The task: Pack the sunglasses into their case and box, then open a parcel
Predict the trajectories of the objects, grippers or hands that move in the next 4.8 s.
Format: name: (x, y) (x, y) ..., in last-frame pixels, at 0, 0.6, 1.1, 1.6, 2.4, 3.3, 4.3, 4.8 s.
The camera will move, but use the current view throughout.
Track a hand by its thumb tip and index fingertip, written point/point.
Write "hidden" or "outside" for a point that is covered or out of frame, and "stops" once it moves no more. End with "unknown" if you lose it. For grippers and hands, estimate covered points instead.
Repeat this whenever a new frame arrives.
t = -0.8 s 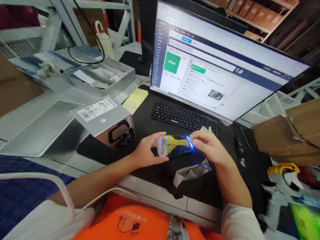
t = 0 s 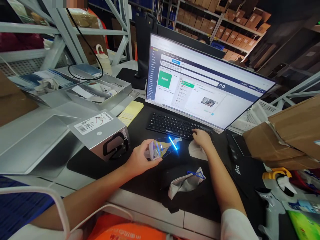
mirrored blue sunglasses lens: (165, 147) (169, 148) (169, 150) (169, 150) (169, 149) (171, 149) (167, 149) (184, 136)
translucent white lens sleeve: (151, 151) (154, 151) (153, 154) (149, 157) (151, 155) (154, 155) (158, 161) (184, 154)
left hand: (159, 157)/(155, 143) (160, 157)/(158, 141) (163, 166)/(157, 140) (161, 171)/(154, 144) (162, 170)/(155, 143) (163, 169)/(158, 140) (148, 155)/(159, 137) (176, 147)/(174, 129)
right hand: (194, 133)/(192, 130) (183, 146)/(176, 141) (185, 145)/(181, 143) (186, 143)/(183, 140) (189, 142)/(185, 139) (189, 146)/(185, 144) (182, 159)/(175, 157) (195, 143)/(191, 141)

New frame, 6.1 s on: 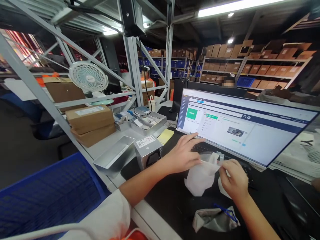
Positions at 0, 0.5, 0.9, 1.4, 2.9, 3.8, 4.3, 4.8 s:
mirrored blue sunglasses lens: (210, 162) (208, 162) (198, 171) (210, 168) (180, 182) (181, 176) (181, 172) (185, 174)
translucent white lens sleeve: (201, 176) (202, 175) (195, 177) (210, 170) (181, 181) (183, 174) (182, 170) (187, 172)
black computer mouse: (296, 211) (296, 211) (296, 211) (296, 211) (292, 199) (295, 199) stops
left hand: (203, 164)/(197, 161) (201, 163)/(194, 162) (210, 164)/(202, 167) (213, 167)/(210, 169) (196, 171)/(197, 176) (182, 175)/(188, 173) (180, 184)/(185, 169) (179, 186)/(186, 171)
right hand: (220, 166)/(215, 169) (221, 165)/(216, 164) (211, 165)/(205, 165) (212, 159)/(208, 158) (289, 202)/(295, 197) (289, 202)/(296, 196) (291, 202)/(297, 197) (290, 203)/(295, 198)

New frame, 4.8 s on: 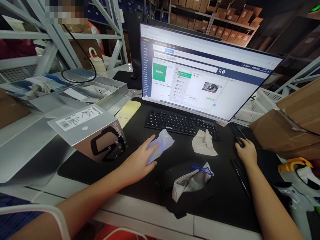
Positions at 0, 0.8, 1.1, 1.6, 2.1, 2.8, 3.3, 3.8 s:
translucent white lens sleeve: (160, 145) (160, 146) (161, 147) (160, 145) (161, 145) (160, 146) (159, 146) (156, 138)
left hand: (153, 161)/(160, 143) (156, 162)/(160, 146) (155, 162)/(160, 146) (155, 160)/(159, 144) (155, 160)/(159, 145) (155, 162)/(157, 143) (153, 159)/(153, 138) (155, 152)/(152, 138)

